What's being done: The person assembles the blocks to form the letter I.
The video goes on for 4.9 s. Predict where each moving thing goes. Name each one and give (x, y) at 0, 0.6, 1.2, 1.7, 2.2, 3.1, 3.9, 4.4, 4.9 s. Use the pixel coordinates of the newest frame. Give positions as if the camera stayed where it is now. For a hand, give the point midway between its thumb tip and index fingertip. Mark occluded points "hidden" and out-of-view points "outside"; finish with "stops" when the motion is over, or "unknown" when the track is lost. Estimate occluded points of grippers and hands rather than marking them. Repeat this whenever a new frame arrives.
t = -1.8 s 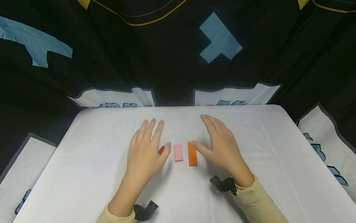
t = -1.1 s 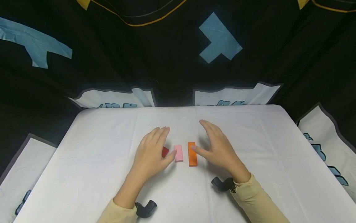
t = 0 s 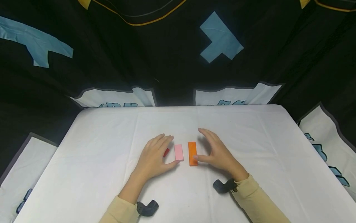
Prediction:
pink rectangular block: (179, 152) (179, 152) (179, 152) (179, 152) (179, 153) (179, 152) (181, 165) (184, 177) (188, 182)
left hand: (172, 148) (174, 150) (174, 151) (174, 152) (175, 152) (176, 152) (179, 166) (182, 177) (185, 182)
right hand: (191, 143) (189, 149) (188, 152) stops

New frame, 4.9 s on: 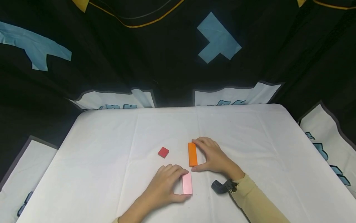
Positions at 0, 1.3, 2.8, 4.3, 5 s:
left hand: (185, 183) (187, 189) (187, 189) (184, 196) (184, 196)

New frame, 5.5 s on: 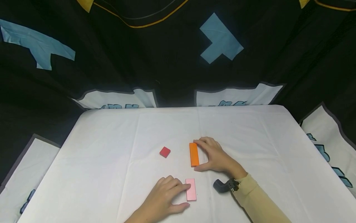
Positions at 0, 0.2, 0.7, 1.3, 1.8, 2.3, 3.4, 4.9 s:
long orange block: (194, 155) (194, 155) (194, 155) (194, 155) (194, 154) (194, 151) (190, 159) (189, 163)
right hand: (190, 154) (189, 154) (190, 154) (190, 154) (190, 155) (189, 151) (185, 159) (184, 163)

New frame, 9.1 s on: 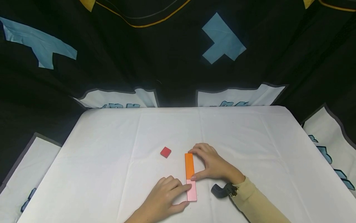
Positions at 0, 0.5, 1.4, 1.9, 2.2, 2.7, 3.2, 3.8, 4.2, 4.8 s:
left hand: (185, 193) (181, 191) (156, 166) (157, 157) (158, 153) (162, 151) stops
right hand: (185, 164) (189, 162) (191, 166) (186, 171) stops

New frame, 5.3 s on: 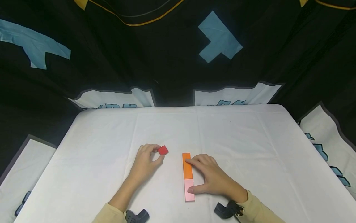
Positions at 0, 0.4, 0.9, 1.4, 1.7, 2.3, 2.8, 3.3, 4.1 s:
small red square block: (163, 151) (166, 145) (171, 140) (179, 139) (181, 140) (183, 140) stops
left hand: (158, 151) (161, 146) (166, 140) (173, 139) (175, 139) (177, 139) stops

